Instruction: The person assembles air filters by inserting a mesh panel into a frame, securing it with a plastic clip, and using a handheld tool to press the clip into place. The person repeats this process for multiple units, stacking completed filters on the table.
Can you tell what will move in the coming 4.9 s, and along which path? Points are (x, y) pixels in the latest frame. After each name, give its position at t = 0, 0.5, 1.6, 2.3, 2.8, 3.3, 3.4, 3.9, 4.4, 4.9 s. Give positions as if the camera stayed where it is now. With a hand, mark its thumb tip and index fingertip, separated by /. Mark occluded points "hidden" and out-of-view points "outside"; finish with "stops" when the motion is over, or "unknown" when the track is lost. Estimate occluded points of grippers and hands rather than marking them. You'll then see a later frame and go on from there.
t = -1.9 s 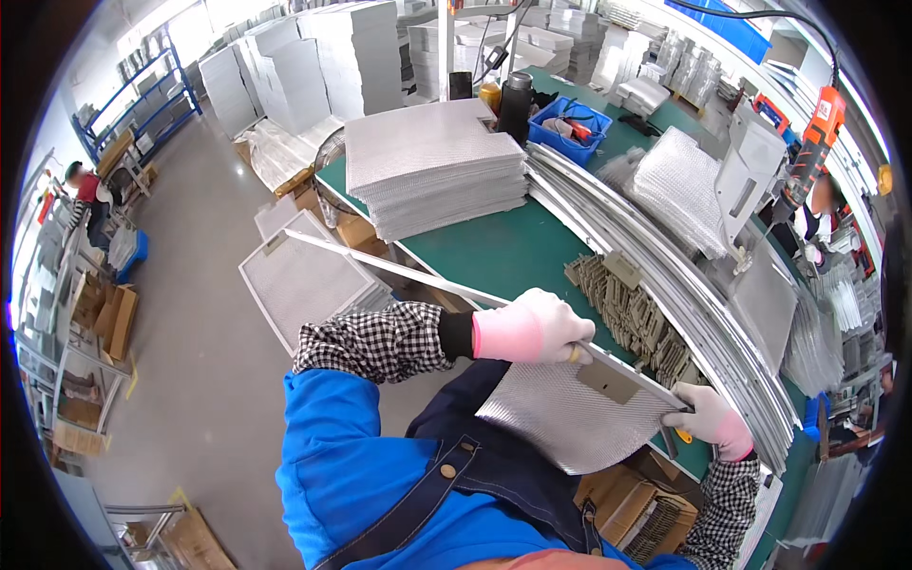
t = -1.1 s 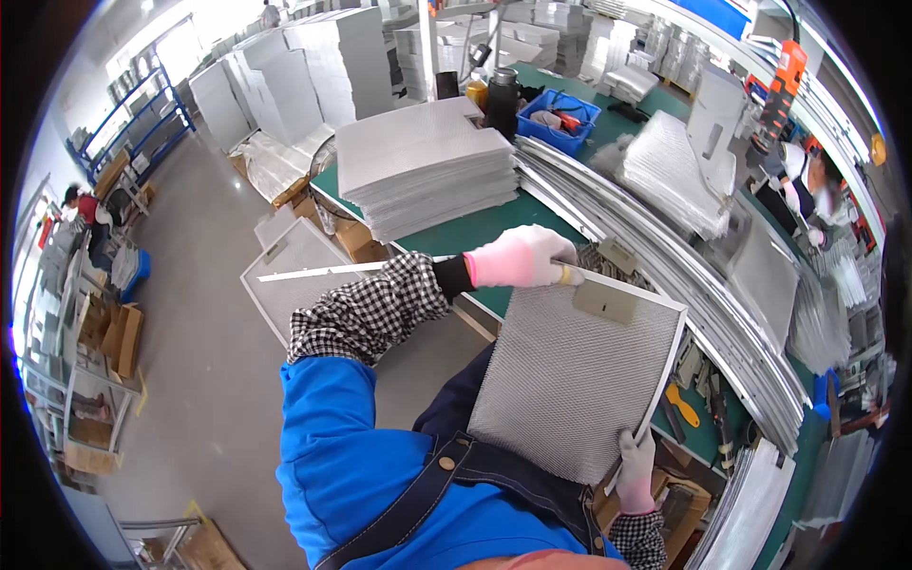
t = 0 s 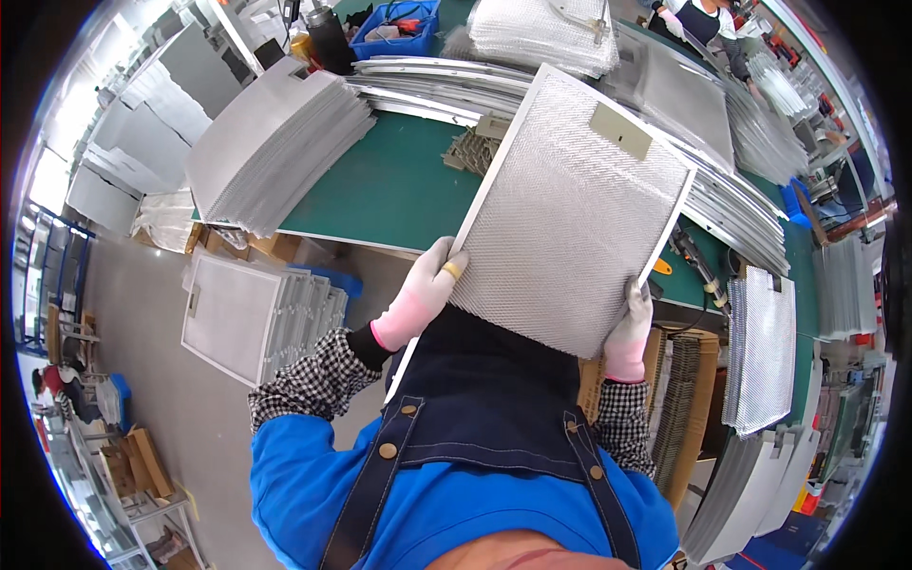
aluminium-framed mesh filter with clip: (570, 217) (606, 202) (672, 119) (468, 306) (451, 312) (475, 307) (483, 302) (497, 307) (480, 314) (428, 304)
left hand: (466, 256)/(469, 249) (473, 248)/(484, 243) (521, 203)/(518, 170) (444, 228)/(436, 215) (476, 241)/(472, 229) (511, 237)/(507, 227) (502, 232)/(498, 218) (570, 262)/(556, 245) (563, 255)/(592, 218) (409, 218)/(428, 184)
right hand: (638, 280)/(622, 266) (675, 281)/(668, 257) (817, 168)/(822, 130) (522, 237)/(521, 229) (513, 239)/(517, 232) (571, 249)/(580, 247) (584, 256)/(593, 255) (596, 266)/(601, 275) (577, 302)/(590, 289) (528, 386)/(524, 360)

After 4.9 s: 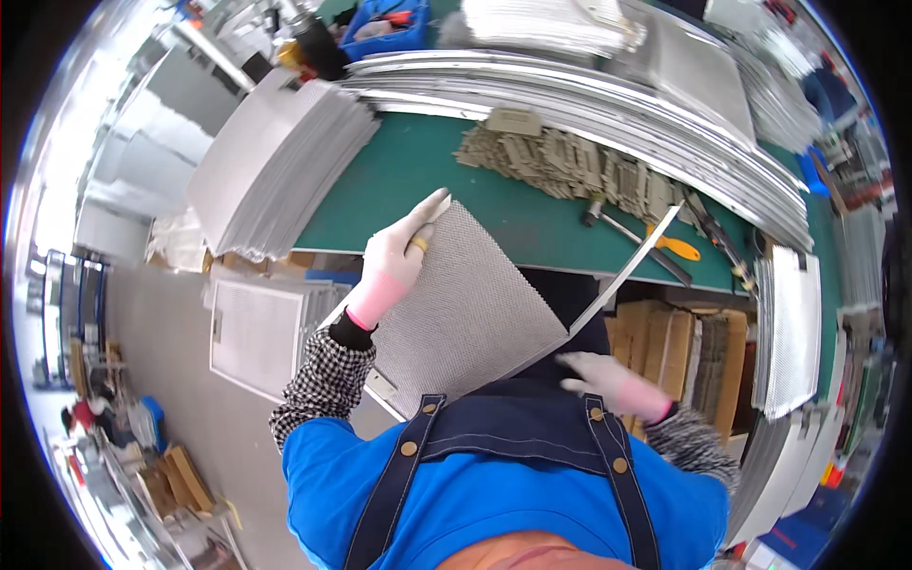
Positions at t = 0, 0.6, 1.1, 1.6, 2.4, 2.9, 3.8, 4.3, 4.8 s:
aluminium-framed mesh filter with clip: (456, 313) (522, 222) (564, 206) (541, 272) (572, 277) (567, 284) (561, 286) (551, 291) (507, 218)
left hand: (427, 228)/(441, 190) (405, 166)/(367, 121) (418, 145)/(430, 147) (557, 147)/(585, 80) (531, 214)/(528, 193) (531, 226)/(533, 195) (514, 234)/(517, 201) (483, 214)/(486, 212) (596, 116)/(582, 74)
right hand: (563, 384)/(557, 356) (648, 218)/(658, 181) (701, 201)/(698, 183) (576, 173)/(572, 171) (659, 226)/(656, 214) (577, 224)/(571, 206) (585, 245)/(550, 211) (527, 247)/(514, 200) (626, 172)/(625, 161)

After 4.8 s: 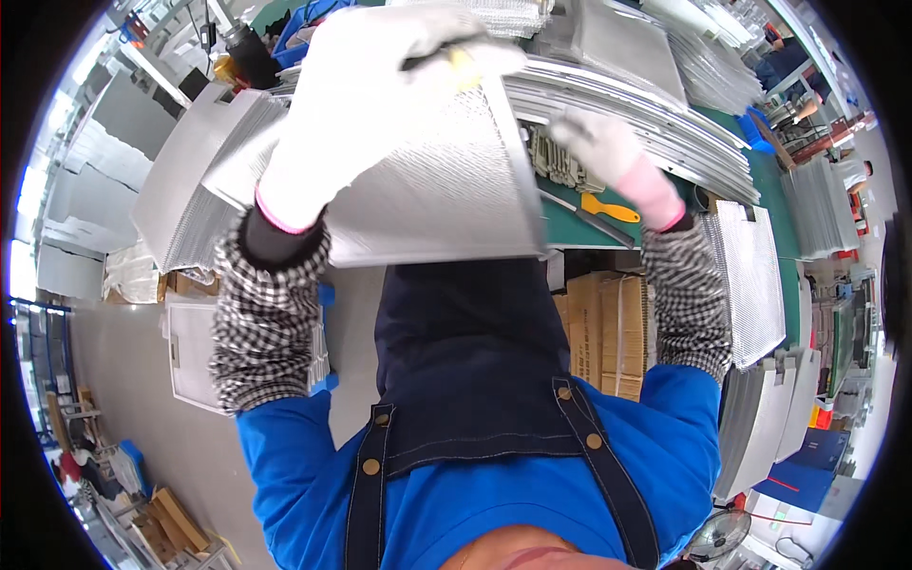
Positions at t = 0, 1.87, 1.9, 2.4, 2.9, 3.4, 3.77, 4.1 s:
aluminium-framed mesh filter with clip: (420, 185) (337, 165) (336, 164) (349, 158) (375, 139) (359, 137) (365, 132) (369, 129)
small hammer with dark grip: (577, 212) (560, 160) (554, 165) (575, 205) stops
left hand: (499, 76)/(486, 41) (481, 146)/(463, 134) (481, 150)/(464, 138) (504, 152)/(490, 137) (525, 134)/(513, 101) (518, 134)/(513, 108) stops
right hand: (554, 142)/(554, 134) (533, 165)/(525, 148) (537, 170)/(533, 146) outside unknown

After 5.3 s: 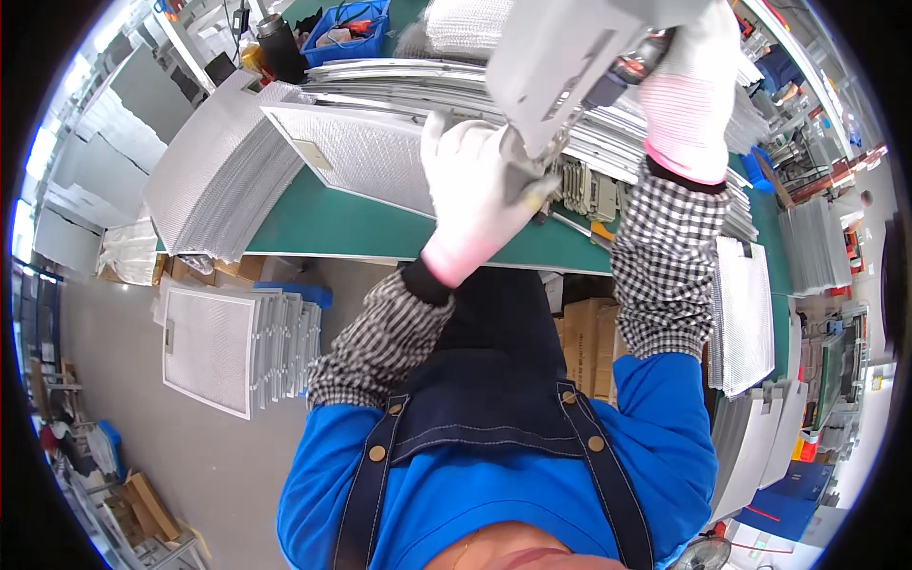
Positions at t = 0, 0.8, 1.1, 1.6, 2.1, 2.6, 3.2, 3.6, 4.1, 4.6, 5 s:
aluminium-framed mesh filter with clip: (385, 157) (483, 254) (488, 252) (488, 260) (494, 267) (494, 267) (484, 287) (490, 275) (435, 254) (152, 359) (212, 333)
orange electric screwdriver with grey screw feeder: (577, 50) (499, 76) (485, 66) (468, 75) (593, 85) (572, 89) (623, 161) (467, 113) (546, 8) stops
thin translucent grey mesh sheet: (643, 82) (643, 82) (643, 82) (643, 82) (643, 82) (643, 82) (643, 82) (643, 82) (643, 82) (643, 82) (648, 55)
left hand: (548, 178)/(519, 131) (419, 189)/(418, 189) (482, 204)/(473, 187) (482, 216)/(490, 178) (497, 224)/(482, 204) (500, 231)/(475, 210) (505, 262)/(495, 240) (474, 237)/(476, 203) (350, 264)/(358, 269) (131, 427)/(138, 424) (182, 388)/(188, 394)
right hand: outside outside outside outside outside outside (610, 10)/(576, 15) (562, 27)/(542, 8) (668, 44)/(682, 35) (669, 112)/(678, 108) (710, 90)/(731, 94)

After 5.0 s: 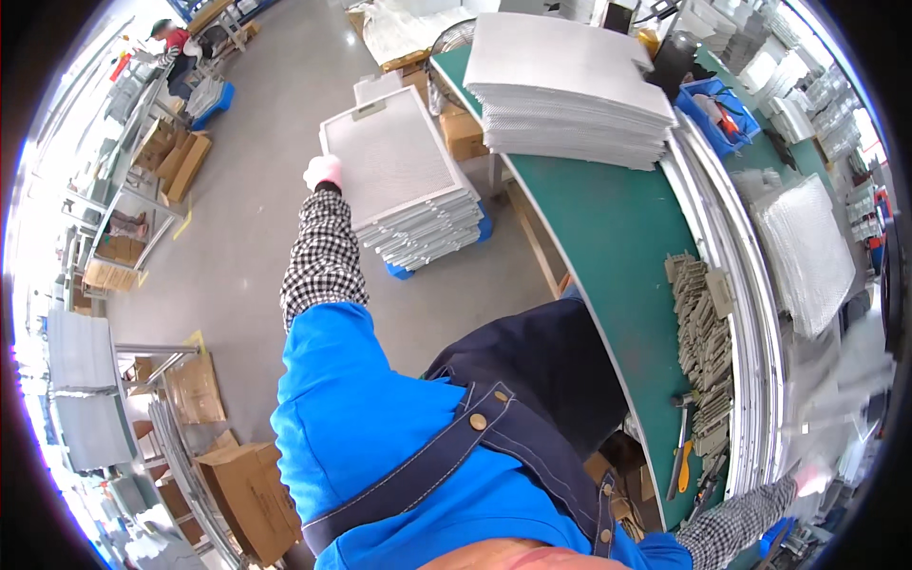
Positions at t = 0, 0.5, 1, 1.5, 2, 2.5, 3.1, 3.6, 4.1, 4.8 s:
aluminium-framed mesh filter with clip: (390, 157) (416, 168) stops
notched silver mesh sheet: (563, 60) (563, 60) (573, 63) outside (655, 354) (628, 364) (628, 364) (618, 357) (625, 359) (624, 366)
thin translucent grey mesh sheet: (834, 385) (815, 399) (816, 438) (827, 435) (816, 445) (644, 381) (614, 385) (605, 372) (616, 372) (614, 377)
notched shiny coarse mesh sheet: (809, 245) (809, 245) (809, 245) (809, 245) (809, 245) (809, 245) (809, 245) (809, 245) (803, 224) (831, 262)
left hand: (321, 157)/(318, 166) (440, 27)/(433, 20) (679, 119)/(685, 94) unknown
right hand: (827, 446)/(831, 464) (798, 446)/(798, 456) (793, 493)/(797, 497) (817, 503)/(829, 499) (769, 517)/(776, 511) (672, 441)/(687, 418) (651, 434)/(662, 416) (835, 293)/(847, 299) (826, 258)/(832, 263) (838, 309)/(847, 305)

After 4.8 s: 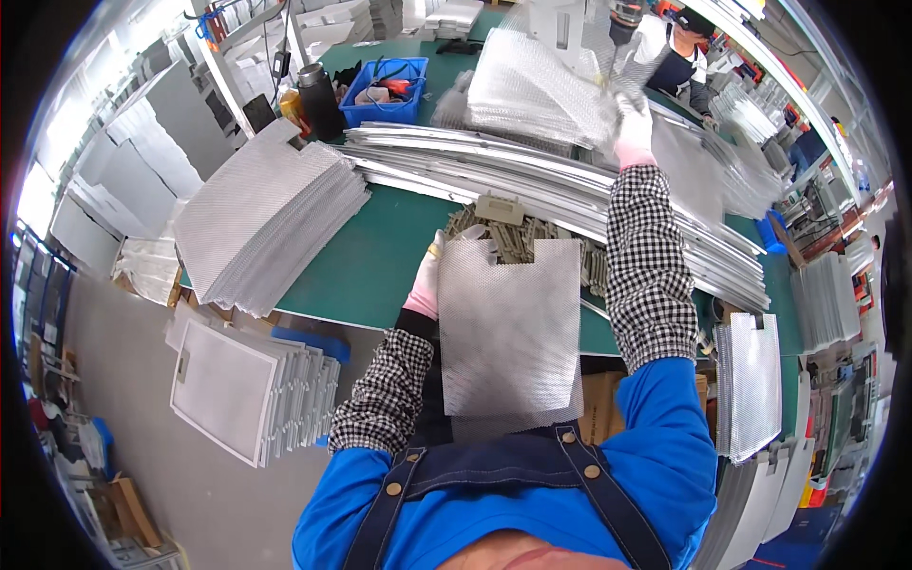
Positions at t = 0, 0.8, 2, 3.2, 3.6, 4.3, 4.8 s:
notched shiny coarse mesh sheet: (563, 78) (510, 343) (516, 330) (518, 328) (523, 325) (516, 326) (509, 324)
left hand: (439, 229)/(483, 231) (423, 228)/(481, 230) (428, 231)/(469, 228) (426, 231)/(470, 229) (438, 229)/(477, 227) (424, 232)/(464, 231) (420, 233)/(459, 231)
right hand: (611, 93)/(616, 81) (574, 348)/(567, 333) (700, 204)/(718, 207) (708, 197)/(717, 198) (706, 207)/(717, 216) (697, 200)/(707, 208) (702, 204)/(726, 194)

